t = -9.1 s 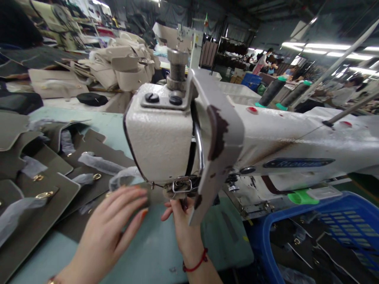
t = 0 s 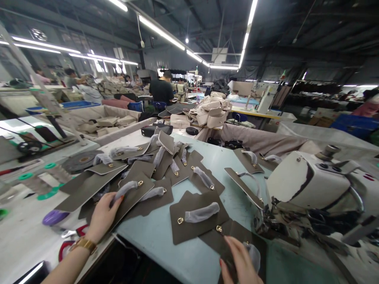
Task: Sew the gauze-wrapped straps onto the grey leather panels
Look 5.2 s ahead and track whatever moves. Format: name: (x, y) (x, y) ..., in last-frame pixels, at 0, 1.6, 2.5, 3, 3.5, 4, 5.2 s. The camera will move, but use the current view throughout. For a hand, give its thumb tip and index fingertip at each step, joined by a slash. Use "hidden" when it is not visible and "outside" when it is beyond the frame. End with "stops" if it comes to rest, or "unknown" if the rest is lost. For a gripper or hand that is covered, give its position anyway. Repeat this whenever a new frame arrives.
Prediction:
grey leather panel with gauze-wrapped strap: (248, 256) (245, 278) outside outside (225, 264) (239, 283) (236, 215)
grey leather panel with gauze-wrapped strap: (123, 197) (172, 213) stops
grey leather panel with gauze-wrapped strap: (198, 215) (201, 225) (197, 233) stops
grey leather panel with gauze-wrapped strap: (218, 238) hidden (216, 253) (212, 253) (208, 254) (205, 254) (205, 254)
small dark thread snips: hidden hidden hidden hidden outside outside (278, 245)
left hand: (121, 197)/(121, 196) (201, 225)/(200, 217) outside/(233, 269) unknown
right hand: (228, 260)/(226, 239) outside/(231, 281) outside outside outside outside (265, 227)/(259, 246)

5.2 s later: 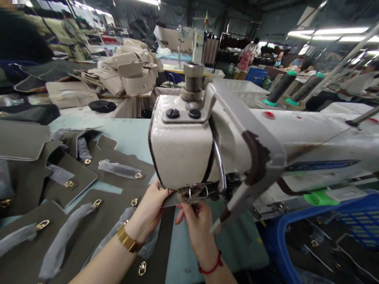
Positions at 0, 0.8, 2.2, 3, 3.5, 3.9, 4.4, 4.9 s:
grey leather panel with gauze-wrapped strap: (164, 160) (164, 160) (164, 160) (164, 160) (164, 160) (140, 165) (87, 176) hidden
grey leather panel with gauze-wrapped strap: (165, 193) (166, 185) (159, 181) (138, 222) (142, 218) stops
small dark thread snips: (195, 209) (195, 209) (193, 221) (214, 230) (196, 215) (184, 205) (169, 193) (202, 239)
right hand: (184, 198)/(177, 223) (184, 200)/(180, 220) (181, 214)/(178, 235) (199, 223)/(197, 239) unknown

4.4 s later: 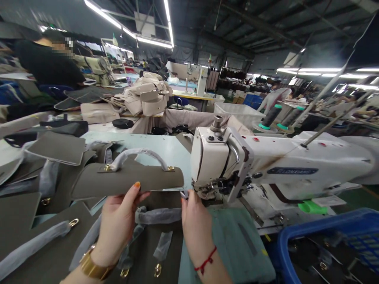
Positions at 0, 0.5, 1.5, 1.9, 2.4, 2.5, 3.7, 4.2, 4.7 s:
grey leather panel with gauze-wrapped strap: (161, 218) (161, 218) (155, 218) (157, 211) (158, 208) (158, 207) (159, 206) (160, 199) (164, 195)
small dark thread snips: (185, 196) (213, 237) (207, 222) (208, 216) (209, 226) (210, 224) (210, 224) (207, 211) (208, 209)
right hand: (187, 201)/(185, 196) (202, 229)/(201, 239) (199, 214)/(199, 232) (199, 208)/(196, 222) (200, 220)/(193, 234) (200, 219)/(193, 235) (199, 217)/(199, 241) (199, 206)/(201, 228) (198, 201)/(198, 218)

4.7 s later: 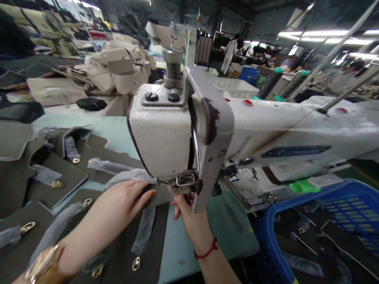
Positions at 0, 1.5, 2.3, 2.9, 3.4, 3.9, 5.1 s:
grey leather panel with gauze-wrapped strap: (133, 188) (132, 197) (129, 212) (122, 228) (128, 234) (134, 239) (162, 252)
small dark thread snips: (189, 199) (187, 206) (195, 214) (175, 207) (178, 207) (182, 207) (200, 232)
left hand: (152, 198)/(152, 197) (173, 193)/(169, 204) (170, 191)/(172, 202) (155, 200)/(153, 214) unknown
right hand: (177, 191)/(176, 211) (176, 197)/(171, 213) (184, 208)/(177, 222) (168, 197)/(158, 207) unknown

